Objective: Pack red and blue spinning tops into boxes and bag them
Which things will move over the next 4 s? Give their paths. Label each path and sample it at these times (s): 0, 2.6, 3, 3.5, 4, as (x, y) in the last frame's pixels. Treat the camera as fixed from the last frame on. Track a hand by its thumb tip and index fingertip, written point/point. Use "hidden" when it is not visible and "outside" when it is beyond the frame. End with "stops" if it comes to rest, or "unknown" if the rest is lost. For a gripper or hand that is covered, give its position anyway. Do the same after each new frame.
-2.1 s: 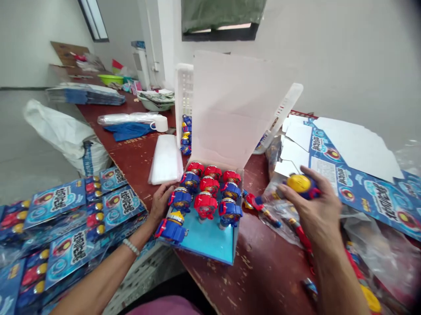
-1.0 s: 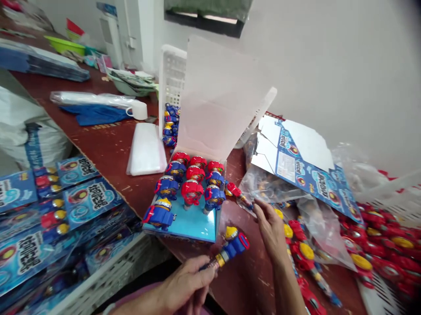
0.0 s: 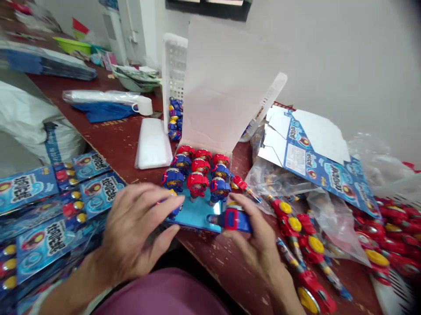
blue spinning top with launcher: (236, 220) (197, 225) (204, 221) (211, 217) (216, 215)
red spinning top with launcher: hidden (235, 190) (185, 204) (185, 205) (189, 209)
left hand: (171, 225)/(184, 202) (154, 200)/(168, 185) (175, 202)/(185, 186) (175, 204)/(184, 184) (194, 218)/(199, 192)
right hand: (229, 231)/(238, 199) (217, 210)/(232, 170) (180, 215)/(181, 188) (177, 213)/(180, 192) (216, 221)/(220, 197)

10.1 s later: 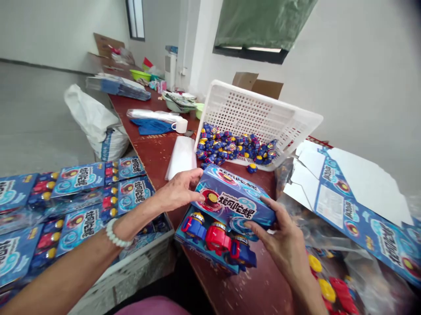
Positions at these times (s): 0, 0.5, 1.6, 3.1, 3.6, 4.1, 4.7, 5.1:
blue cardboard display box: (227, 214) (222, 210) (227, 214) hidden hidden (243, 236) stops
clear plastic bag: hidden hidden hidden (185, 159) (182, 154) (176, 139) (202, 145) (218, 164)
left hand: (208, 200)/(210, 186) (198, 197)/(193, 199) (238, 190)/(240, 182) (185, 169)/(182, 169) (167, 135)/(168, 137) (165, 111)/(159, 113) (193, 110)/(191, 96) (224, 155)/(220, 143)
right hand: (250, 220)/(261, 199) (254, 223)/(252, 208) unknown

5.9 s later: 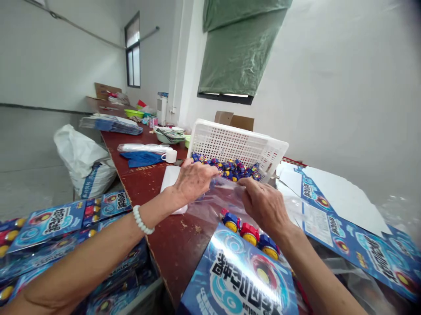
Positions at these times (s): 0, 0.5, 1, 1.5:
clear plastic bag: (220, 198) (231, 194) (231, 196) (226, 193)
right hand: (241, 185)/(237, 185) (254, 194)/(244, 201) (249, 201)/(255, 206) (267, 210)/(253, 203)

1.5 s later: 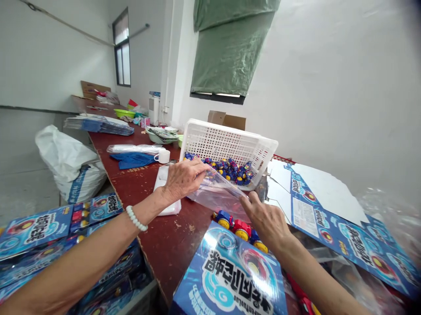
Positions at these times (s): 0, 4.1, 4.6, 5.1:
clear plastic bag: (218, 192) (231, 229) (216, 234) (221, 234)
left hand: (205, 172)/(210, 171) (198, 234)/(200, 228) (181, 263)/(185, 242) (190, 229)/(190, 233)

